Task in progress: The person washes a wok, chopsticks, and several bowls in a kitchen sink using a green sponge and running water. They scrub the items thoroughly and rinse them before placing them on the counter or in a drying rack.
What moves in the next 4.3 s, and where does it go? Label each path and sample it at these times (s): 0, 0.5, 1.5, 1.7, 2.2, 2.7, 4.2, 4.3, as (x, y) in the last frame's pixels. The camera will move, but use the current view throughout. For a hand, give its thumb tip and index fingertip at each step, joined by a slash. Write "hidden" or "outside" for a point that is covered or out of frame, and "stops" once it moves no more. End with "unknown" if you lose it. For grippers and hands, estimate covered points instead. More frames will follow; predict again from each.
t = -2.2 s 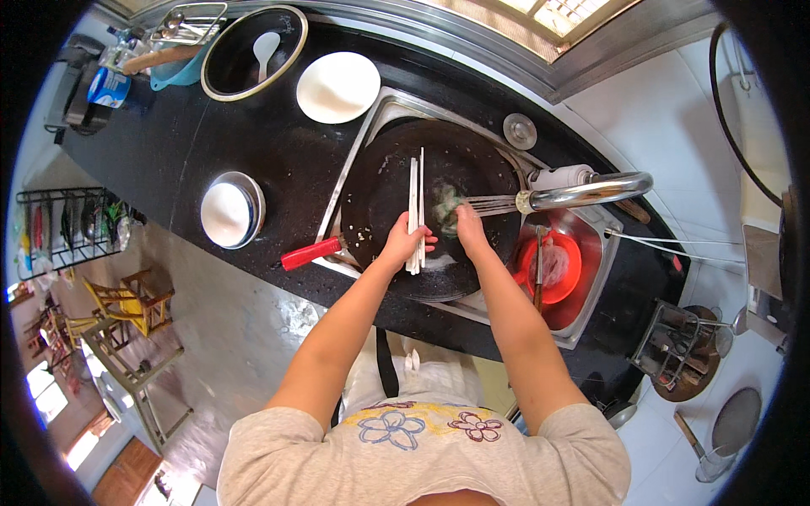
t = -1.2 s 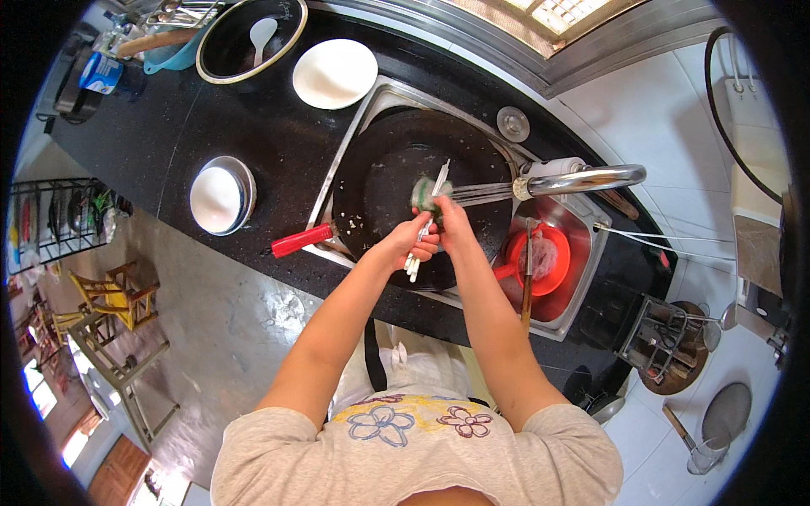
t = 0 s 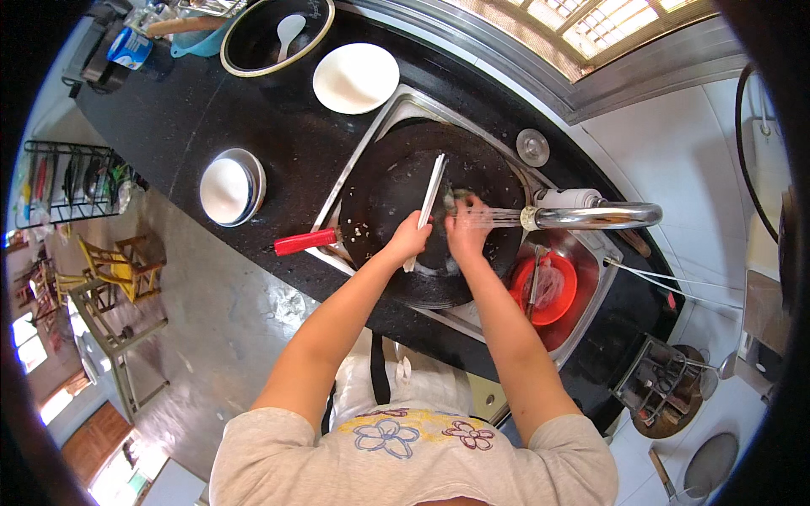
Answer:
bunch of white chopsticks: (425, 211) (445, 209) (436, 250) (433, 231) (421, 251) (473, 184) (478, 209) (479, 209)
green sponge cloth: (456, 202) (448, 212) (465, 186) (452, 201) (453, 192) (432, 215) stops
left hand: (430, 227)/(429, 223) (440, 229)/(437, 228) (444, 264)/(435, 275) (440, 243)/(435, 254) (429, 263)/(421, 271) (459, 218)/(457, 217) (474, 212)/(476, 185) (473, 211)/(474, 183)
right hand: (449, 218)/(459, 202) (436, 214)/(444, 206) (458, 176)/(455, 178) (444, 194)/(439, 195) (443, 185)/(445, 187) (498, 192)/(477, 180) (502, 212)/(480, 185) (500, 211)/(478, 184)

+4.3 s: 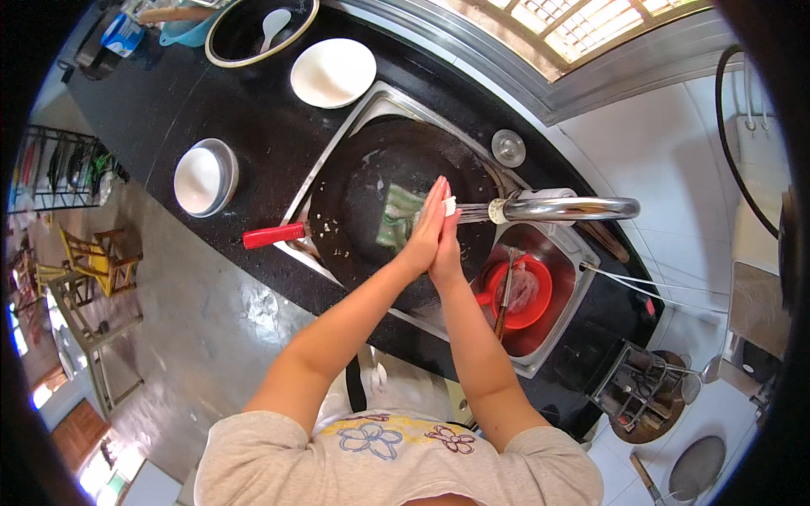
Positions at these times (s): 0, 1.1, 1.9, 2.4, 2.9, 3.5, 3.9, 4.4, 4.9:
bunch of white chopsticks: (449, 206) (457, 219) (439, 244) (428, 227) (388, 213) (307, 150) (216, 7) outside outside
left hand: (443, 208)/(445, 180) (436, 235)/(441, 241) (436, 267)/(440, 277) (424, 268)/(420, 277) (367, 261)/(368, 243) (305, 198)/(315, 194) (237, 38)/(245, 17) outside outside
right hand: (471, 208)/(450, 182) (506, 179)/(484, 181) (458, 178)/(452, 178) (428, 187)/(420, 198) (376, 221)/(380, 224) (297, 178)/(304, 178) (232, 20)/(243, 22) outside (292, 105)/(294, 100)

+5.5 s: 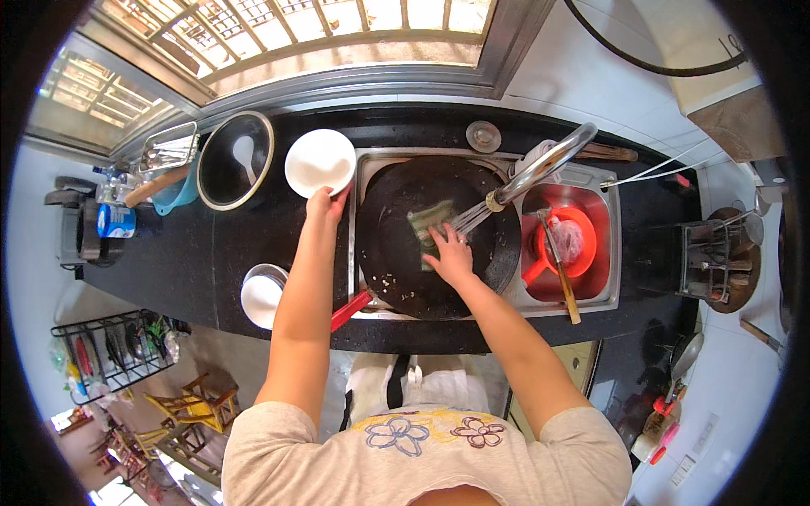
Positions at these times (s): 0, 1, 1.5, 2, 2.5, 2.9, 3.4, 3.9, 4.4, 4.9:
green sponge cloth: (432, 228) (430, 230) (439, 240) (460, 223) (444, 231) (436, 240) (451, 234) (439, 256) (445, 226) (455, 220)
large white floral bowl: (320, 164) (443, 239) (443, 234) (451, 233) (444, 239) (447, 240) (451, 242) (452, 244) (441, 244) (427, 235)
left hand: (332, 186)/(323, 174) (420, 229)/(419, 222) (419, 224)/(417, 214) (425, 230)/(428, 228) (431, 243)/(414, 229) (424, 235)/(419, 231) (434, 232)/(424, 225) (421, 238)/(424, 229) (425, 242)/(414, 226) (416, 232)/(400, 213)
right hand: (429, 258)/(433, 231) (429, 224)/(431, 218) (430, 247)/(434, 246) (548, 191)/(547, 188) (459, 250)/(453, 234) (430, 233)/(426, 237) (448, 241)/(453, 238) (430, 251)/(427, 253) (451, 234)/(457, 231) (460, 233)/(465, 219)

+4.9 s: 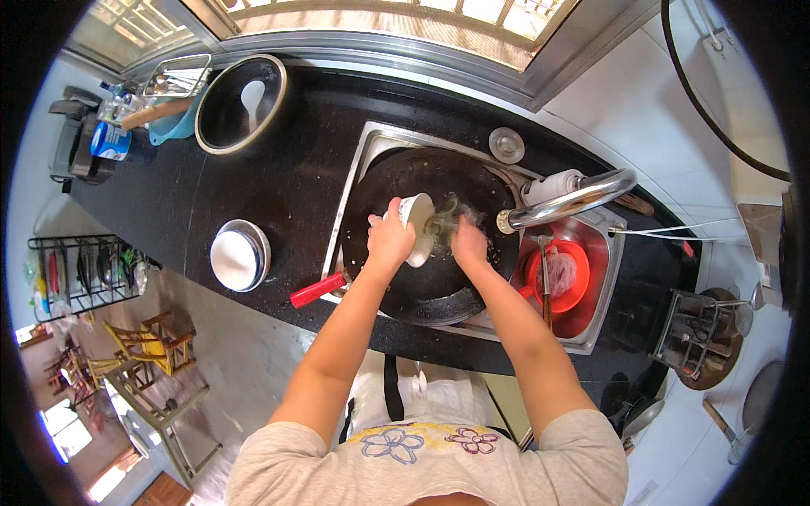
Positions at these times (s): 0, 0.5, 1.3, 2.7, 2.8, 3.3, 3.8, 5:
green sponge cloth: (449, 220) (440, 205) (441, 232) (437, 230) (436, 236) (453, 239) (445, 232) (451, 209)
large white floral bowl: (416, 229) (439, 254) (429, 216) (432, 219) (433, 217) (427, 224) (411, 229) (427, 238)
left hand: (405, 224)/(394, 199) (423, 244)/(427, 222) (411, 233)/(394, 207) (406, 232)/(394, 208) (408, 231)/(394, 208) (413, 253)/(414, 238) (418, 246)/(416, 243) (394, 224)/(416, 224)
right hand: (451, 235)/(460, 221) (426, 232)/(414, 206) (437, 229)/(447, 225) (438, 227)/(448, 227) (436, 232)/(443, 230) (449, 233)/(448, 228) (450, 232)/(456, 198) (445, 193)/(426, 197)

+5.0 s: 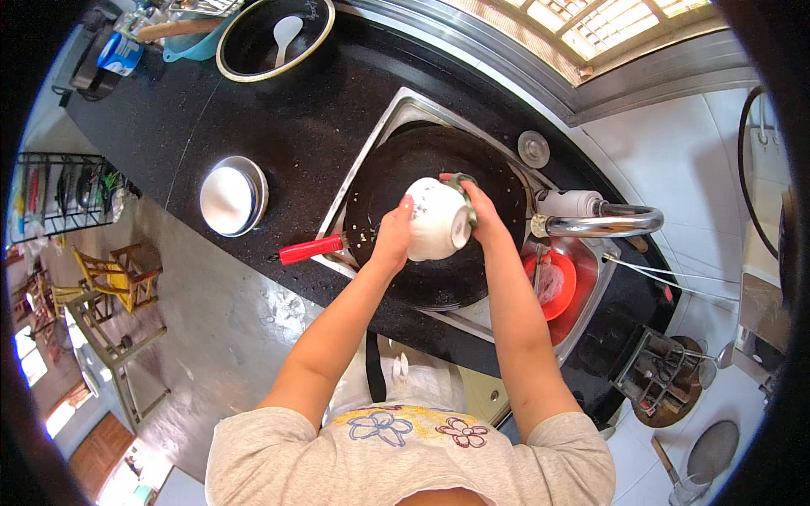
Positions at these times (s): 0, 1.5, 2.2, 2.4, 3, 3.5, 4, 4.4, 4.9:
green sponge cloth: (464, 196) (450, 202) (468, 195) (484, 199) (482, 201) (479, 214) (454, 216) (451, 204) (420, 257)
large white floral bowl: (437, 219) (414, 216) (449, 221) (450, 224) (441, 222) (427, 220) (422, 200) (442, 221) (438, 223)
left hand: (408, 197)/(427, 202) (396, 202)/(413, 208) (456, 213)/(455, 220) (444, 201)/(455, 213) (402, 203)/(418, 215) (410, 225)/(409, 210) (413, 205)/(401, 168) (429, 219)/(416, 191) (416, 208)/(419, 192)
right hand: (463, 179)/(442, 178) (450, 214)/(447, 193) (461, 176)/(451, 169) (470, 177)/(455, 183) (480, 182)/(470, 186) (476, 202)/(481, 190) (445, 223)/(454, 215) (433, 201)/(451, 199) (410, 222)/(404, 223)

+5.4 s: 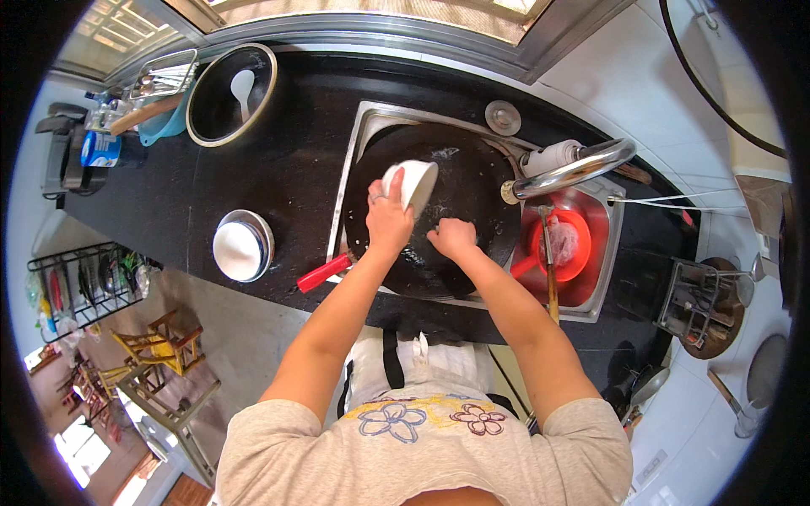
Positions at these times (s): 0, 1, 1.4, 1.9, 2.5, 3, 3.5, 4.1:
green sponge cloth: (443, 235) (439, 227) (439, 227) (439, 227) (439, 227) (439, 227) (439, 227) (427, 221)
large white floral bowl: (411, 188) (438, 195) (431, 184) (376, 176) (321, 156) (305, 152) stops
small blue-rimmed white bowl: (238, 250) (238, 250) (238, 250) (238, 250) (256, 239) (281, 224) (296, 222) (391, 208)
metal bowl with nested bowl: (248, 242) (248, 242) (248, 242) (248, 242) (263, 233) (286, 219) (274, 222) (274, 222)
left hand: (409, 207)/(400, 170) (429, 205)/(433, 203) (412, 187)/(411, 180) (356, 190)/(355, 190) (242, 252)/(227, 236) (269, 241)/(253, 224) (281, 247)/(261, 216) (382, 217)/(376, 189)
right hand: (431, 231)/(443, 231) (467, 187)/(469, 183) (470, 188)/(469, 161) (410, 181)/(410, 164) (349, 171)/(347, 175) (304, 217)/(313, 202) (324, 206)/(328, 199) (435, 215)/(442, 205)

